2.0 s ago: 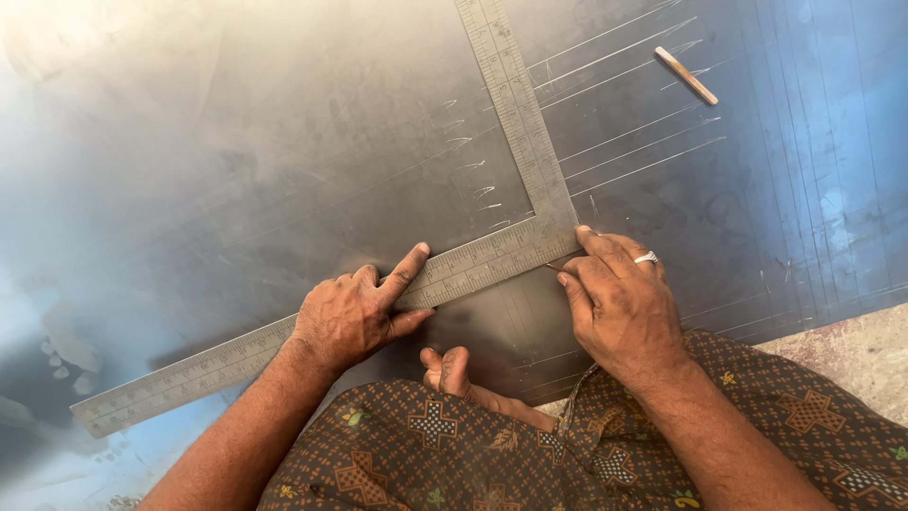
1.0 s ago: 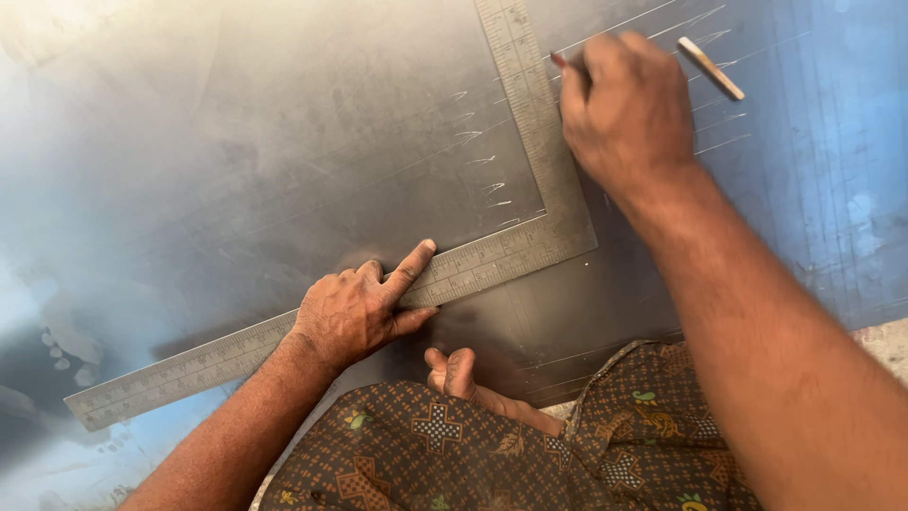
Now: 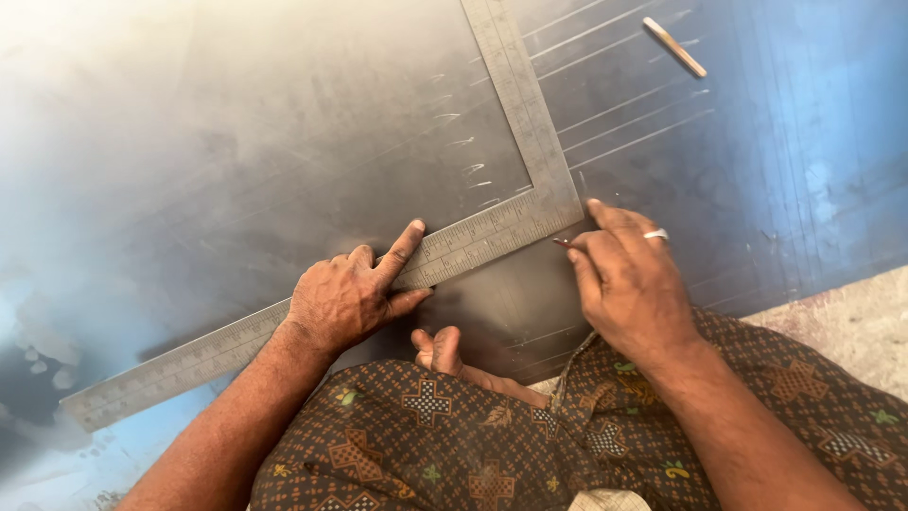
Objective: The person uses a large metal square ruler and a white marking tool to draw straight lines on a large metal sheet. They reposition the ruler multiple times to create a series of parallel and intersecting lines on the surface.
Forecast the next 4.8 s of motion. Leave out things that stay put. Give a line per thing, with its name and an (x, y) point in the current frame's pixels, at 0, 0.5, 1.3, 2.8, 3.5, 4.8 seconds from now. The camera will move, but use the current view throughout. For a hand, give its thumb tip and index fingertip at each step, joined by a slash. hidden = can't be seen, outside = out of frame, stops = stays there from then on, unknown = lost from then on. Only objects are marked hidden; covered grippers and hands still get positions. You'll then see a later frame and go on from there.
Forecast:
large metal square ruler: (472, 241) (478, 241) (478, 241) (485, 240) (479, 237) (478, 21)
white chalk marking stick: (674, 47) (674, 47) (674, 47) (674, 47) (674, 47) (754, 39)
red scribing blade: (565, 243) (561, 246) (558, 244) hidden hidden (602, 206)
left hand: (424, 301)/(419, 226) (430, 301)/(423, 226) (430, 299)/(423, 224) (436, 298)/(432, 221) (431, 293)/(428, 218) (433, 94)/(413, 18)
right hand: (577, 256)/(584, 248) (569, 256)/(575, 250) (568, 252)/(574, 242) (559, 60)/(572, 64) (652, 167)/(658, 164) (762, 53)/(756, 30)

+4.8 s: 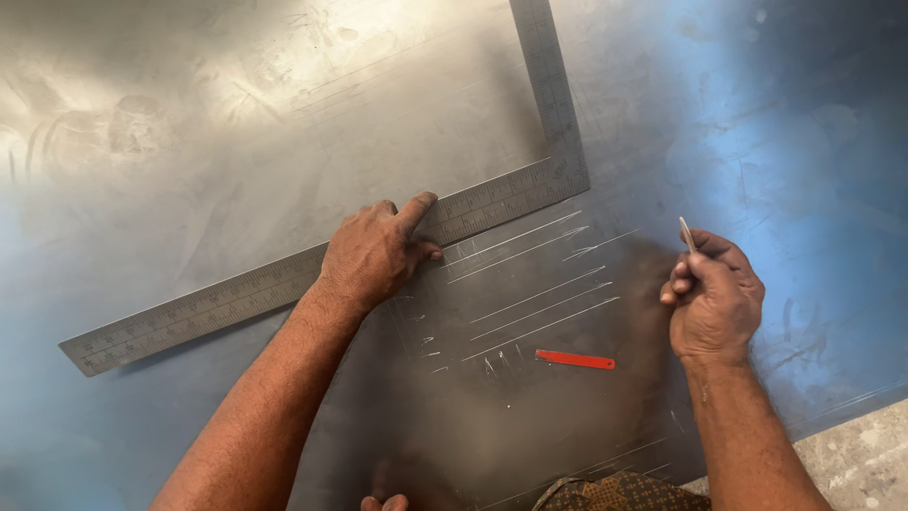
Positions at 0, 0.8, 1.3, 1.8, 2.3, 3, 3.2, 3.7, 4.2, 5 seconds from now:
large metal square ruler: (482, 207) (492, 202) (495, 202) (500, 205) (505, 203) (513, 223) (534, 282) (556, 296) (562, 290) (564, 292)
white chalk marking stick: (690, 241) (651, 235) (568, 226) (566, 230) (549, 233) (648, 246) (681, 378) (686, 382) (696, 375) (666, 316)
left hand: (441, 254)/(432, 199) (446, 250)/(437, 199) (451, 250)/(440, 196) (456, 252)/(445, 200) (459, 250)/(448, 198) (459, 270)/(452, 217) (476, 328)/(473, 272) (503, 342)/(497, 284) (509, 337)/(501, 281) (510, 340)/(502, 284)
right hand: (696, 251)/(688, 235) (656, 235)/(655, 227) (570, 216)/(574, 220) (574, 215)/(580, 225) (558, 227)/(560, 232) (662, 249)/(672, 255) (668, 384)/(672, 375) (660, 390)/(662, 393) (667, 384)/(668, 389) (641, 312)/(648, 318)

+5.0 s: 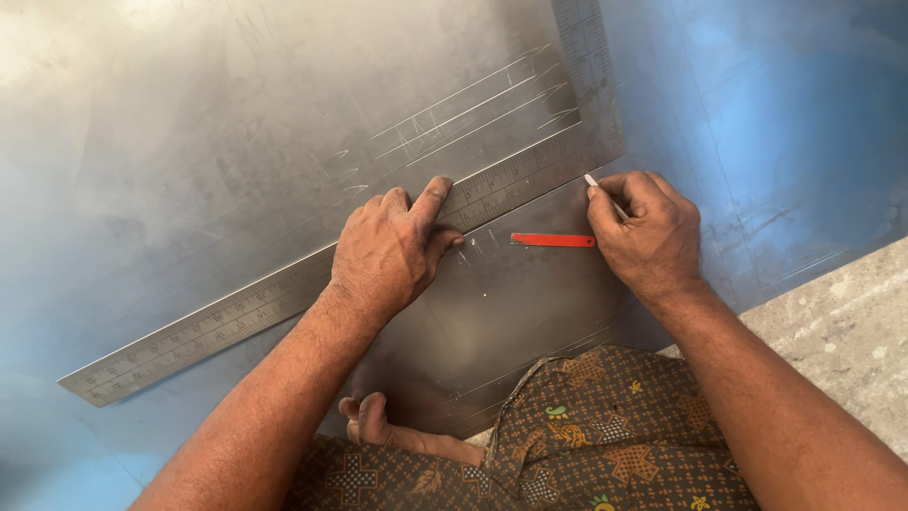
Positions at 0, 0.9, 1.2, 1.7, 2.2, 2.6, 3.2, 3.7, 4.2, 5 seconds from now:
large metal square ruler: (511, 182) (516, 173) (515, 174) (514, 174) (437, 218) (452, 251) (464, 242) (468, 242) stops
white chalk marking stick: (610, 200) (590, 200) (587, 202) (524, 298) (530, 311) stops
red scribing blade: (553, 240) (553, 240) (553, 240) (553, 240) (560, 241) (578, 264) (557, 271) (553, 268) (555, 268) (583, 206)
left hand: (459, 239)/(444, 181) (460, 233)/(444, 175) (461, 234)/(443, 174) (460, 235)/(444, 173) (390, 290)/(364, 214) (411, 316)/(391, 240) (426, 307)/(407, 238) (430, 306)/(412, 235) (428, 303)/(412, 232) (427, 298)/(413, 227)
right hand: (595, 192)/(603, 197) (578, 200)/(582, 197) (571, 200)/(578, 200) (531, 292)/(546, 275) (586, 267)/(585, 243) (603, 271)/(605, 268) (580, 274)/(585, 266) (580, 270)/(584, 256) (578, 271)/(586, 263) (600, 226)/(606, 220)

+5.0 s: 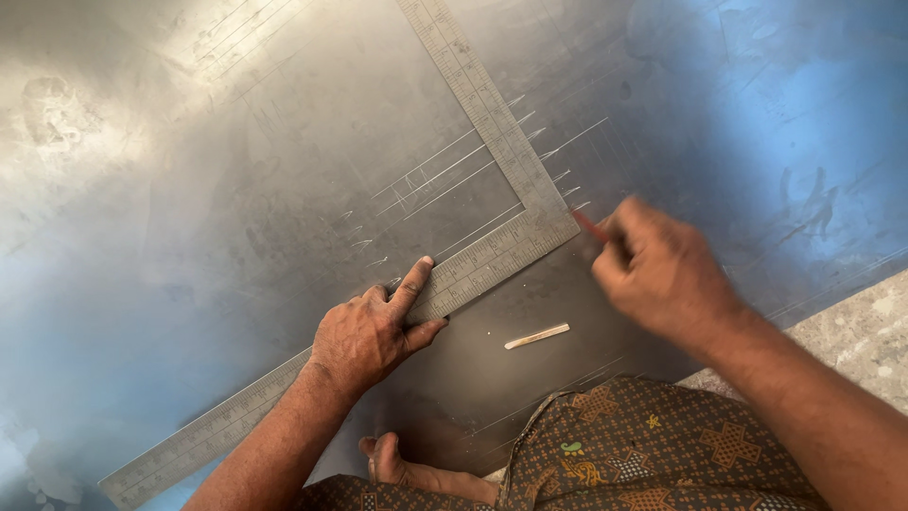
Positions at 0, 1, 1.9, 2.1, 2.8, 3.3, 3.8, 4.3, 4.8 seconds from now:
large metal square ruler: (478, 267) (479, 269) (469, 278) (460, 287) (472, 288) stops
red scribing blade: (593, 229) (521, 109) (584, 293) (566, 314) (563, 317) (562, 313) (556, 238) (549, 157) (501, 112)
left hand: (440, 330)/(423, 261) (442, 334)/(428, 263) (436, 342)/(419, 267) (424, 353)/(407, 281) (435, 353)/(420, 280) stops
right hand: (606, 253)/(612, 246) (528, 117)/(522, 106) (599, 300)/(596, 289) (581, 318)/(582, 308) (577, 320)/(578, 310) (577, 316)/(577, 307) (578, 295)/(581, 287) (564, 169)/(565, 163) (509, 116)/(526, 127)

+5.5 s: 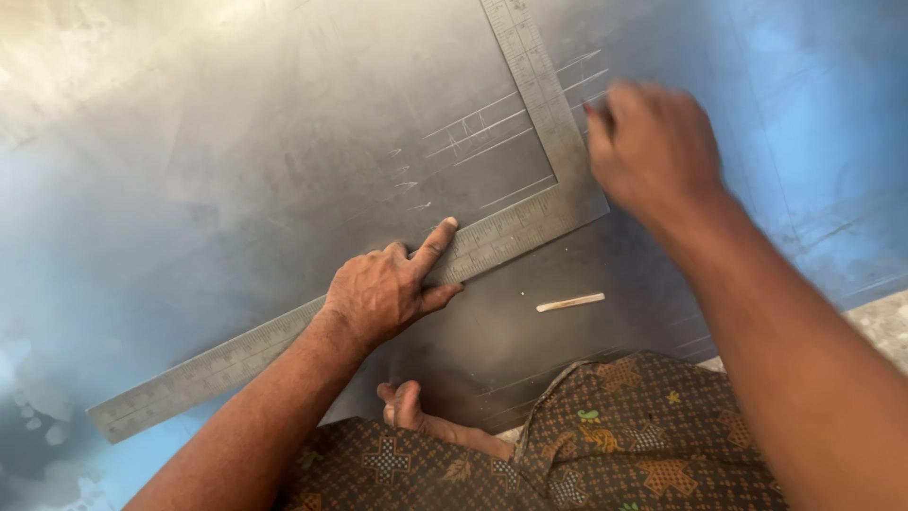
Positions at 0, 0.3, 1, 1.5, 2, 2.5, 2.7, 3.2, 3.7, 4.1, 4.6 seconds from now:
large metal square ruler: (501, 234) (504, 235) (486, 236) (459, 197) (451, 179) (462, 187) (474, 190) (476, 193) (475, 195) (472, 188) (476, 186)
red scribing blade: (589, 109) (590, 154) (594, 253) (550, 251) (541, 246) (544, 241) stops
left hand: (456, 297)/(448, 224) (455, 299)/(447, 223) (437, 291)/(429, 219) (401, 225)/(380, 183) (393, 183)/(360, 174) (404, 194)/(373, 182) (415, 207)/(381, 198) (423, 213)/(384, 208) (425, 207)/(386, 204) (421, 191)/(390, 183) (425, 192)/(397, 184)
right hand: (598, 121)/(619, 133) (573, 97)/(595, 105) (596, 259)/(602, 256) (553, 257)/(564, 250) (543, 255)/(556, 250) (546, 252)/(560, 247) stops

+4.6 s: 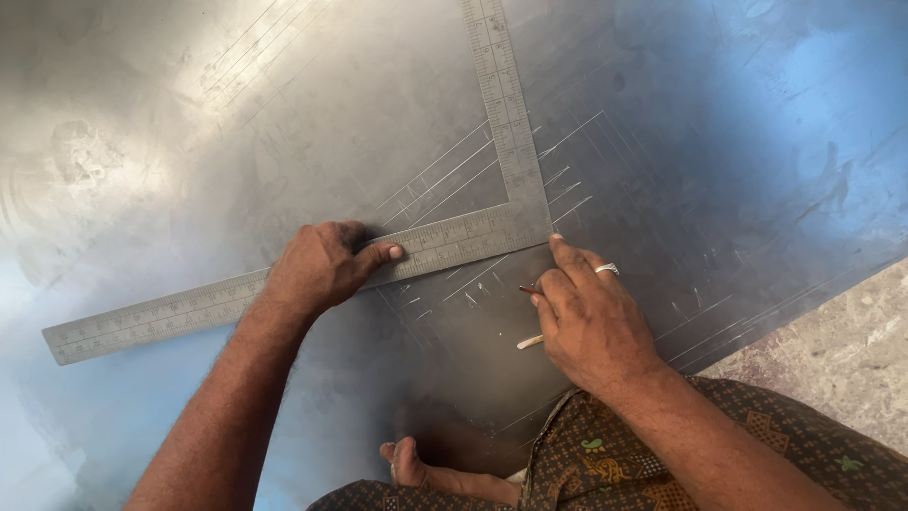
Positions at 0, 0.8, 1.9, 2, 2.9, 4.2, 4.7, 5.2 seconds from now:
red scribing blade: (531, 290) (530, 289) (530, 288) (530, 289) (543, 161) (543, 284) (536, 284) (560, 265)
left hand: (401, 253)/(377, 244) (402, 254)/(375, 243) (403, 251)/(361, 245) (401, 252)/(361, 244) (402, 253)/(368, 241) (393, 254)/(354, 246) (392, 252)/(353, 245) (387, 252)/(346, 244)
right hand: (535, 299)/(549, 292) (537, 298)/(551, 292) (538, 298)/(553, 292) (538, 299)/(554, 293) (549, 159)/(565, 167) (549, 296)/(561, 292) (545, 295)/(557, 292) (563, 277)/(571, 277)

